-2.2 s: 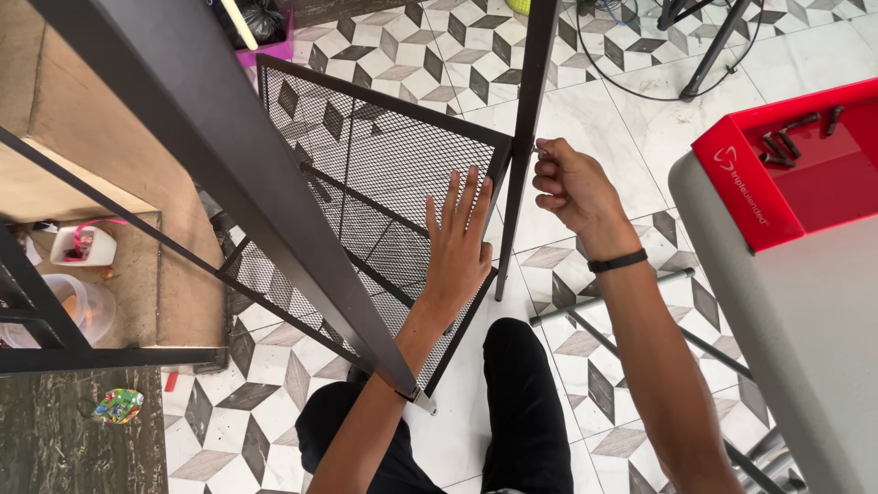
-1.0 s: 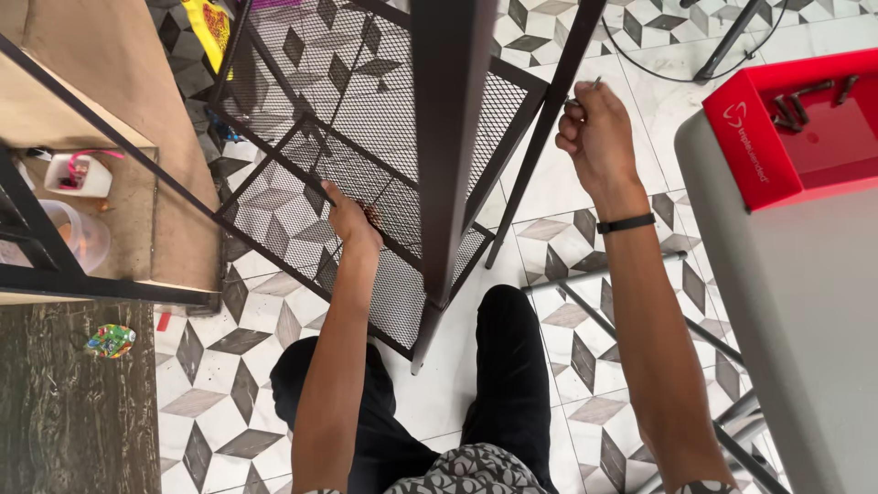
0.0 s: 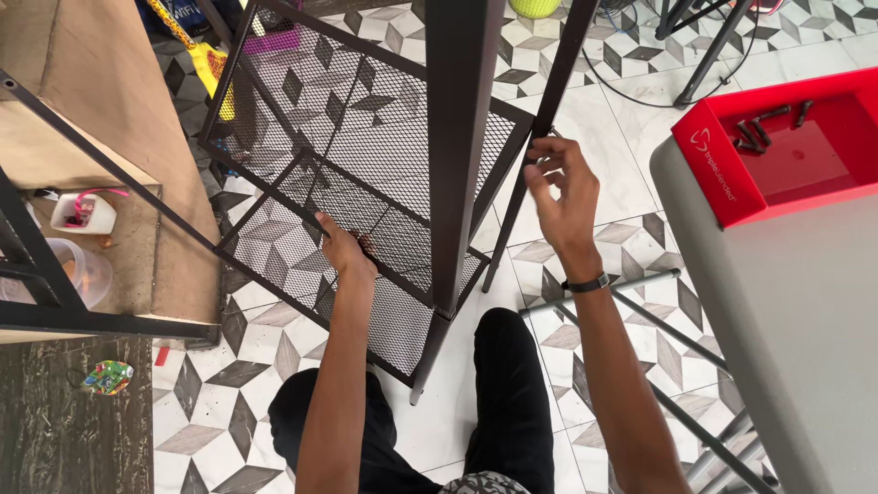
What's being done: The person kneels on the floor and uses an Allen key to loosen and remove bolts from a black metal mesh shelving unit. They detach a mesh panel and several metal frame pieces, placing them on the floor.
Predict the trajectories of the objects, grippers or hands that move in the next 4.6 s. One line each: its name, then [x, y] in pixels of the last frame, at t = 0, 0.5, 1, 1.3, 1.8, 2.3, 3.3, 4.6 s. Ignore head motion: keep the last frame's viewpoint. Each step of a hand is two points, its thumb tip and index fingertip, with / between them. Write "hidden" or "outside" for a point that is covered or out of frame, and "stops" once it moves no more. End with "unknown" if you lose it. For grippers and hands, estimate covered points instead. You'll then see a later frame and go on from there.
small Allen key: [542, 159] [570, 158] [570, 140] [565, 139] [569, 137] stops
right hand: [531, 164]/[537, 145] [571, 150]/[569, 147] [586, 142]/[589, 142] [582, 141]/[577, 151] [579, 144]/[579, 140] [579, 147]/[583, 142] [576, 145]/[578, 139] [589, 148]/[584, 142]

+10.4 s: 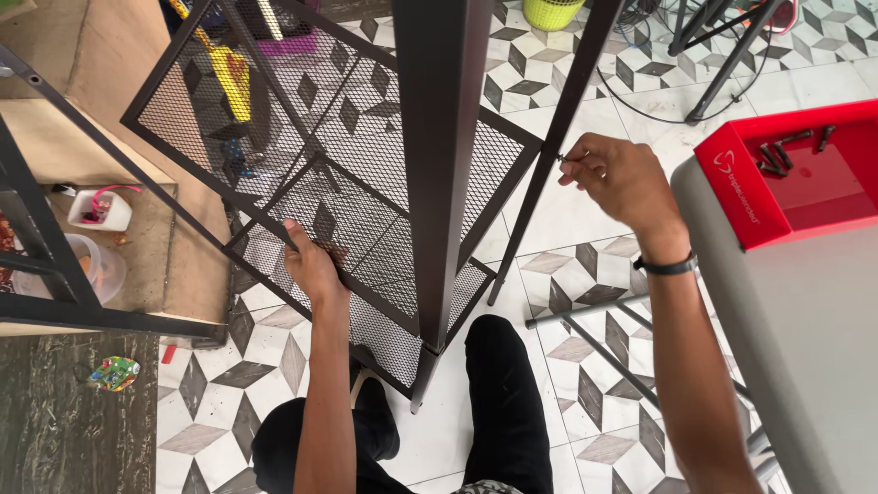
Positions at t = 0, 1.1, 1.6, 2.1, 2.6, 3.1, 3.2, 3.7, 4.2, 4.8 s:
black metal mesh shelf panel: [332, 151] [337, 152] [338, 152] [333, 154] [334, 183] [333, 189] stops
small Allen key: [572, 159] [577, 154] [564, 162] [562, 157] [549, 156] [548, 157] [550, 155] [546, 150] [548, 154] [541, 150]
left hand: [287, 221]/[313, 231] [289, 222]/[317, 234] [287, 224]/[313, 242] [287, 227]/[313, 246] [299, 255]/[325, 264] [302, 263]/[326, 264] [302, 262]/[325, 266] [301, 257]/[327, 266] [297, 262]/[323, 264] [296, 261]/[320, 276]
right hand: [568, 167]/[572, 169] [590, 156]/[586, 178] [578, 164]/[572, 182] [576, 157]/[572, 175] [558, 160]/[562, 163] [561, 161]/[556, 172] [561, 158]/[557, 171] [553, 153]/[544, 164] [569, 157]/[559, 163] [534, 154]/[555, 158]

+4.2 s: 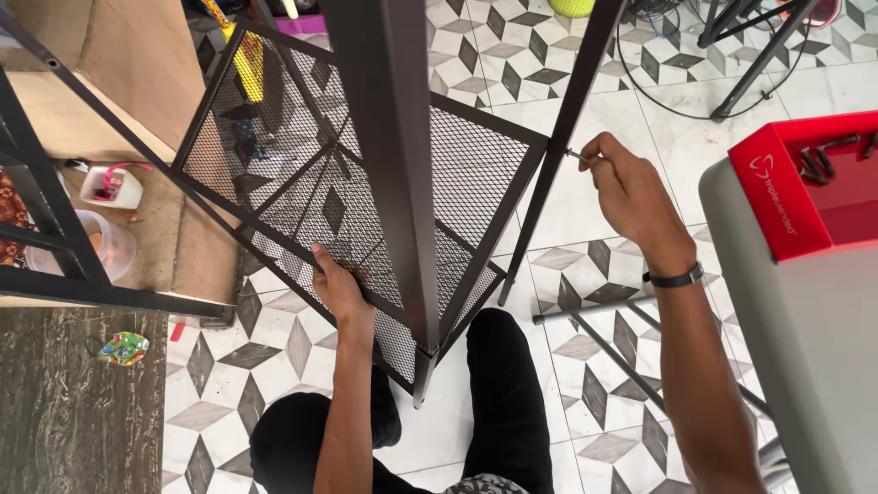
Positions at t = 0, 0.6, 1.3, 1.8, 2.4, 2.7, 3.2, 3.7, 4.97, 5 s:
small Allen key: [578, 155] [571, 150] [579, 156] [579, 159] [578, 158] [587, 164] [585, 170] [586, 173] [591, 163] [591, 166]
left hand: [313, 245]/[338, 248] [311, 244]/[334, 260] [316, 243]/[336, 265] [315, 240]/[337, 258] [314, 240]/[335, 259] stops
right hand: [599, 160]/[588, 165] [562, 154]/[584, 160] [588, 161]/[591, 157] [584, 166]/[585, 169] [585, 169]/[579, 166] [588, 167]/[584, 169] [591, 173]/[578, 181] [584, 176]/[589, 176] [613, 147]/[612, 149] [612, 148]/[609, 150]

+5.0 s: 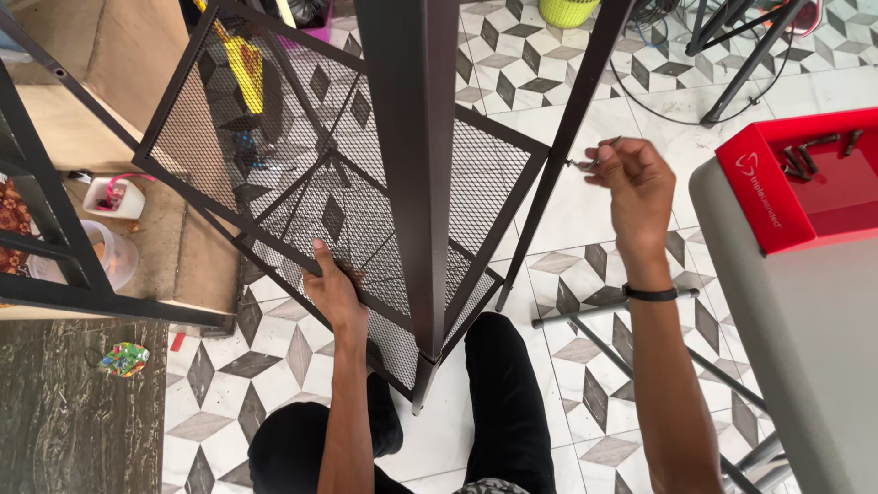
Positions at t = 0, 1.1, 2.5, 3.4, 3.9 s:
small Allen key: [584, 165] [582, 166] [563, 162] [568, 156] [575, 155]
left hand: [314, 241]/[327, 266] [320, 243]/[325, 263] [313, 239]/[316, 273] [320, 230]/[322, 242] [322, 231]/[328, 245]
right hand: [604, 146]/[602, 149] [596, 146]/[589, 148] [564, 168]/[572, 166] [571, 165]/[563, 158] [583, 134]/[601, 109]

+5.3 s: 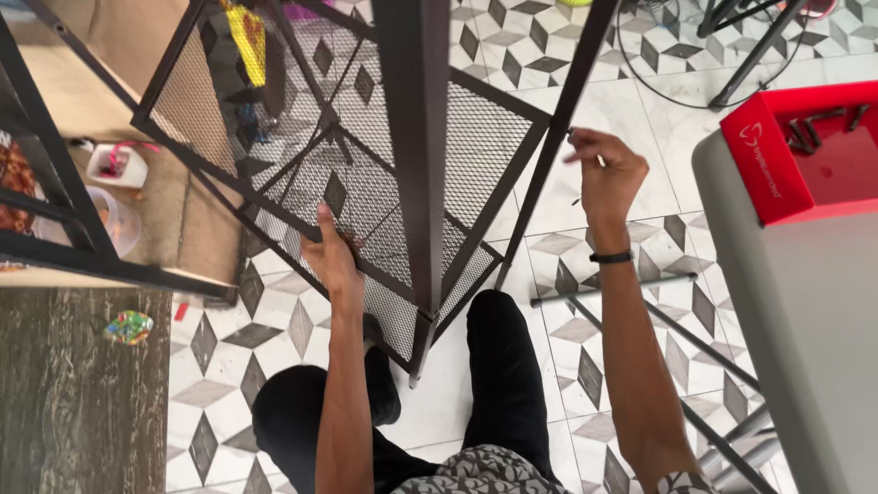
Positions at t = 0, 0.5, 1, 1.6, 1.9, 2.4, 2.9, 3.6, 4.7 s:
black metal mesh shelf panel: [338, 132] [345, 143] [376, 189] [385, 188] [385, 144] [368, 127] [358, 122] [353, 130] [384, 141]
small Allen key: [576, 134] [555, 236] [537, 324] [537, 324] [536, 306] [534, 301] [567, 193] hidden hidden
black metal shelving frame with legs: [398, 199] [398, 199] [398, 199] [398, 199] [398, 199] [398, 199] [398, 199] [405, 211] [373, 252]
left hand: [324, 211]/[332, 224] [322, 215]/[332, 231] [335, 232]/[344, 253] [347, 228]/[356, 249] [346, 200]/[356, 213] [345, 186]/[353, 207] [341, 182]/[351, 202] [334, 184]/[341, 215] [308, 177]/[312, 180]
right hand: [582, 151]/[569, 156] [595, 187]/[591, 180] [544, 337]/[546, 333] [520, 354]/[521, 345] [526, 323]/[532, 324] [529, 321]/[535, 324] [577, 205]/[567, 186] [615, 51]/[590, 77] [522, 104]/[556, 101]

